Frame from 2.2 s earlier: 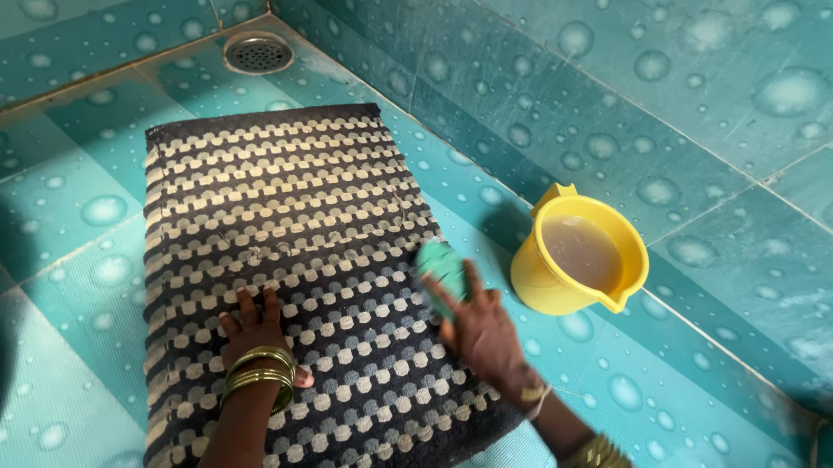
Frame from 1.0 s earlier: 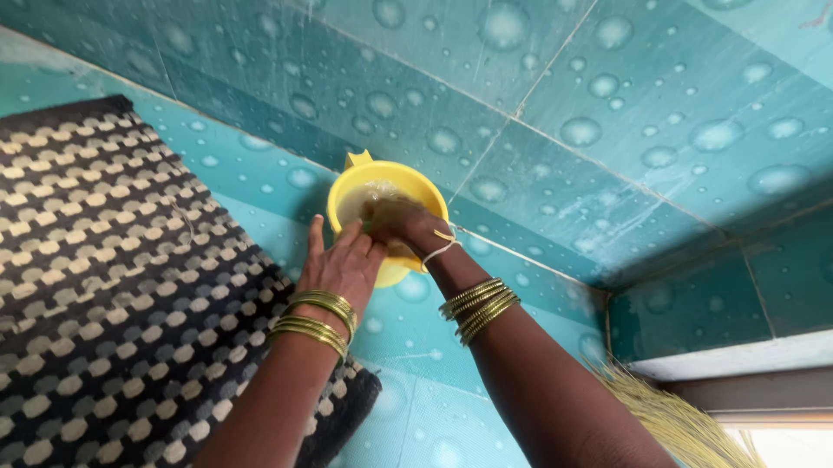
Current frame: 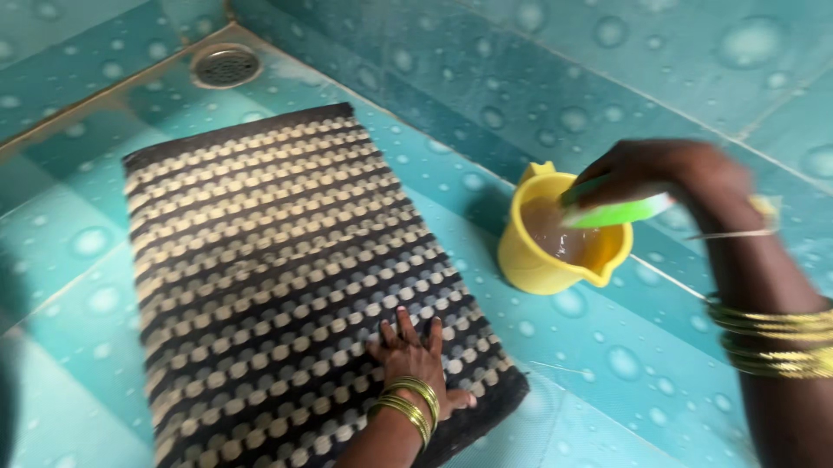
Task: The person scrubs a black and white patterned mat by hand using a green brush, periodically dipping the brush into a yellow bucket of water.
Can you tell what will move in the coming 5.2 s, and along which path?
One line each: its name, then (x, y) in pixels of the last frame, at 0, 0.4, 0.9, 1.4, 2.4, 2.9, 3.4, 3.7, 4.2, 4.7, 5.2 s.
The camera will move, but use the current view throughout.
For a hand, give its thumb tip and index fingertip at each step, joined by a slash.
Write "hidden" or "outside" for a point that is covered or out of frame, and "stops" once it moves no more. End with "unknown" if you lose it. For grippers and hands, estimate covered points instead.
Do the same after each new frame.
green scrub brush: (614, 205) (429, 175) (393, 258) (383, 268) (156, 366) (177, 337) (278, 270) (238, 309) (202, 332) (170, 360) (214, 320)
left hand: (471, 401)/(442, 316) (436, 440)/(439, 355) (438, 430)/(437, 381) (287, 348)/(279, 314) (186, 436)/(98, 340) (178, 443)/(97, 346) (185, 443)/(88, 356) (191, 440)/(97, 353) (195, 442)/(95, 356) (193, 438)/(102, 348) (179, 446)/(138, 352)
right hand: (573, 218)/(576, 193) (420, 197)/(421, 151) (390, 283)/(393, 236) (366, 310)/(379, 252) (153, 395)/(145, 352) (198, 368)/(189, 323) (260, 317)/(293, 279) (238, 346)/(211, 300) (217, 348)/(184, 323) (250, 335)/(265, 300) (226, 340)/(228, 310)

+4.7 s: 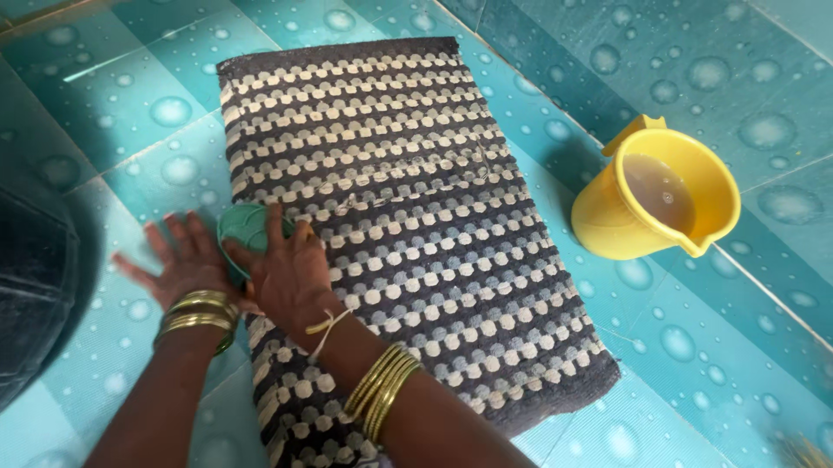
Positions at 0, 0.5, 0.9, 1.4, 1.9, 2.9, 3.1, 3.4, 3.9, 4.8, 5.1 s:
green scrub brush: (250, 239) (297, 208) (451, 169) (464, 175) (463, 177) (362, 207) (458, 174) (317, 235) (298, 234) (427, 179) (304, 231)
left hand: (268, 314)/(192, 213) (257, 318)/(224, 224) (257, 322)/(225, 229) (256, 325)/(236, 221) (257, 323)/(234, 219) (261, 325)/(240, 221) (258, 321)/(237, 218) (263, 324)/(241, 221) (255, 329)/(241, 225) (263, 321)/(210, 217) (266, 315)/(199, 220)
right hand: (325, 232)/(342, 200) (307, 230)/(311, 201) (423, 193)/(434, 162) (435, 201)/(435, 162) (435, 215)/(435, 175) (370, 236)/(377, 200) (450, 223)/(415, 184) (340, 267)/(312, 225) (331, 263)/(326, 211) (422, 224)/(407, 179) (311, 263)/(310, 228)

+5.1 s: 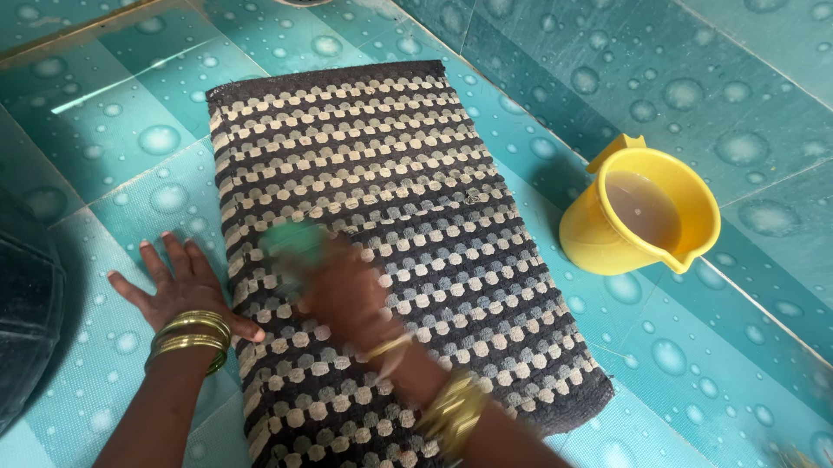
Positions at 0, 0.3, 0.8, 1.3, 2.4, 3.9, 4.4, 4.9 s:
green scrub brush: (295, 252) (400, 212) (484, 189) (438, 203) (408, 201) (308, 258) (466, 195) (482, 194)
left hand: (258, 337)/(190, 242) (259, 340)/(186, 244) (257, 336)/(181, 245) (262, 335)/(184, 248) (255, 343)/(254, 232) stops
right hand: (303, 284)/(302, 249) (395, 246)/(389, 201) (445, 219)/(457, 180) (418, 242)/(406, 205) (397, 234)/(398, 194) (340, 296)/(325, 253) (445, 227)/(455, 186) (452, 219)/(464, 178)

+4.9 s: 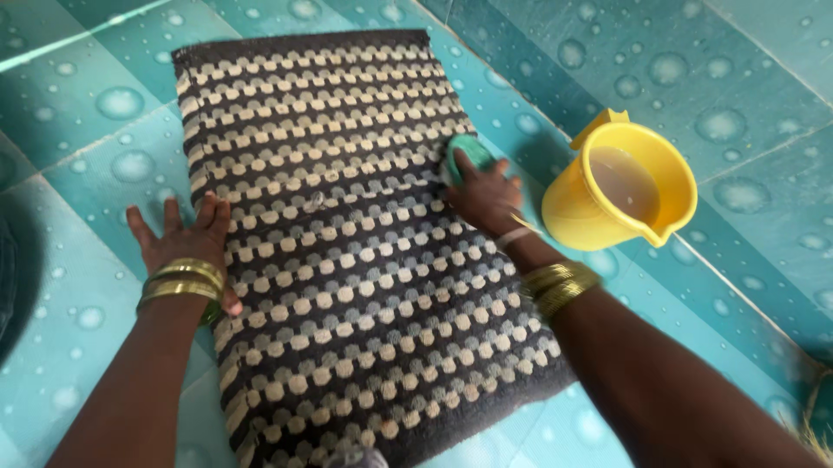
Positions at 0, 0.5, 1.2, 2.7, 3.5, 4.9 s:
green scrub brush: (469, 162) (462, 166) (435, 168) (436, 182) (433, 195) (656, 203)
left hand: (236, 313)/(226, 199) (235, 316)/(222, 199) (239, 315)/(224, 201) (240, 317)/(224, 213) (247, 226)/(225, 201) (458, 200)/(456, 148)
right hand: (436, 188)/(450, 146) (441, 194)/(445, 153) (420, 201)/(424, 155) (416, 223)/(470, 179) (417, 236)/(414, 177) (632, 208)/(632, 182)

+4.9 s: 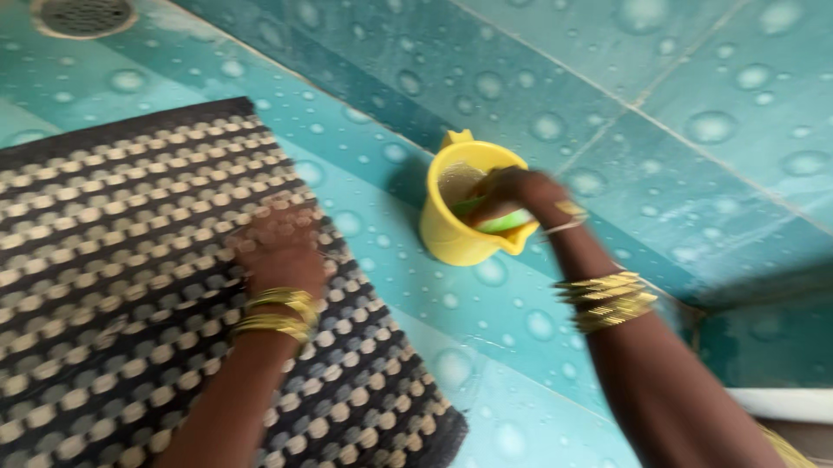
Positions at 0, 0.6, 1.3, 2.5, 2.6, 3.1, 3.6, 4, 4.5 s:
green scrub brush: (495, 214) (267, 174) (190, 249) (149, 308) (230, 260) (181, 312) (208, 329) (188, 288) (202, 276)
left hand: (316, 254)/(299, 206) (171, 399)/(100, 327) (166, 410)/(102, 321) (161, 412)/(98, 319) (162, 413)/(99, 325) (170, 410)/(104, 321) (162, 413)/(99, 325) (161, 412)/(91, 323) (155, 413)/(86, 323)
right hand: (473, 225)/(474, 199) (279, 194)/(303, 167) (206, 287)/(179, 253) (173, 348)/(130, 312) (256, 305)/(216, 262) (202, 335)/(149, 310) (219, 362)/(233, 297) (179, 340)/(190, 282) (235, 325)/(215, 274)

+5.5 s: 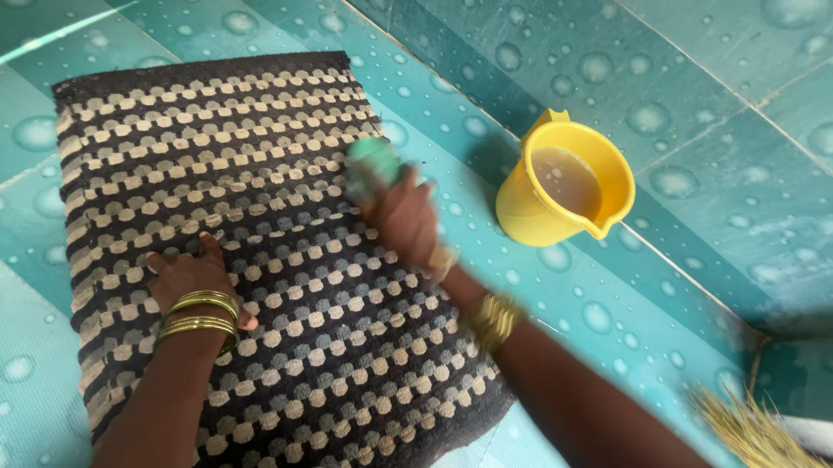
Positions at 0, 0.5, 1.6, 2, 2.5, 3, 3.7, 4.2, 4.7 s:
green scrub brush: (372, 169) (348, 163) (348, 183) (443, 176) (387, 199) (397, 162) (292, 196) (318, 171) (314, 170)
left hand: (255, 326)/(202, 233) (251, 329)/(196, 234) (248, 327)/(191, 231) (248, 327)/(192, 231) (257, 324)/(200, 230) (258, 323)/(202, 230) (232, 277)/(197, 220) (248, 309)/(187, 224) (249, 307)/(190, 221)
right hand: (352, 194)/(353, 160) (343, 200)/(344, 155) (346, 222)/(345, 179) (431, 202)/(439, 163) (375, 241)/(366, 189) (378, 192)/(373, 143) (302, 225)/(289, 186) (326, 210)/(306, 167) (316, 185)/(336, 177)

